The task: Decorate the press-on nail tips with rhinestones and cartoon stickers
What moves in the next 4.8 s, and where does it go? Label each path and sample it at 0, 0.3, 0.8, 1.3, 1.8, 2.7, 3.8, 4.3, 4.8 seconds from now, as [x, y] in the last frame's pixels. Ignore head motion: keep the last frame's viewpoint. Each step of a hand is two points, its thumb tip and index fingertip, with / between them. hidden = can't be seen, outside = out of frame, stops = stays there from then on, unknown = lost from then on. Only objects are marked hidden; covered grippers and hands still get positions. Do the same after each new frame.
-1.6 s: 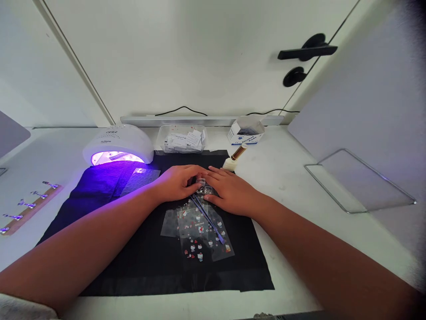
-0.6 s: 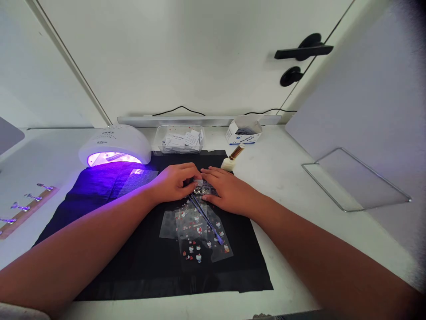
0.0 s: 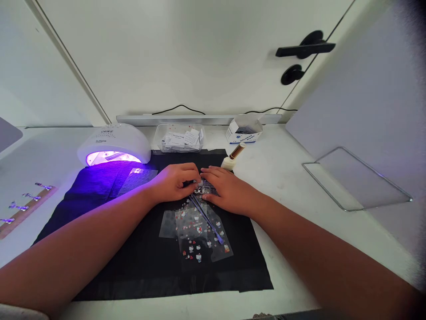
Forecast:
left hand: [196, 184]/[199, 185] [197, 181]/[200, 181] [197, 181]/[200, 179] [200, 182]/[201, 174] [202, 183]/[201, 176] [202, 184]/[200, 181] [204, 193]/[204, 177] [203, 195]/[204, 176] [203, 199]/[202, 176]

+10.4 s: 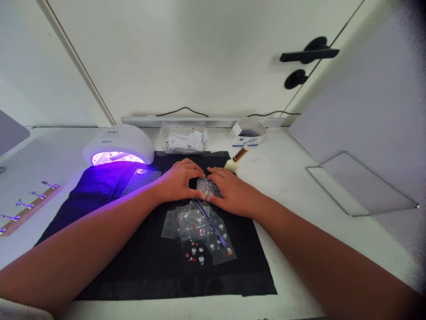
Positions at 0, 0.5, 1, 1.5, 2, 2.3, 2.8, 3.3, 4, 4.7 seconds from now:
left hand: [206, 197]/[207, 179] [206, 197]/[207, 180] [208, 192]/[207, 179] [206, 198]/[206, 180] [206, 188]/[206, 179] [205, 188]/[206, 179] [204, 185]/[205, 184] [204, 188]/[209, 177] [205, 187]/[208, 179] [206, 197]/[209, 178]

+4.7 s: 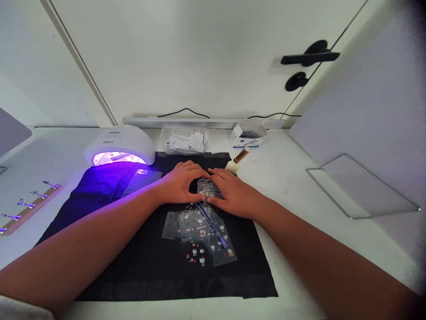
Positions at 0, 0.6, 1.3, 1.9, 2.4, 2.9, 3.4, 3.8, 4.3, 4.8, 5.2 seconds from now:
left hand: [207, 198]/[210, 179] [205, 191]/[209, 177] [203, 185]/[208, 179] [206, 187]/[208, 178] [206, 197]/[210, 180] [207, 196]/[210, 179] [203, 185]/[209, 182] [205, 191]/[209, 181] [207, 192]/[207, 181] [206, 199]/[207, 179] [207, 198]/[206, 180]

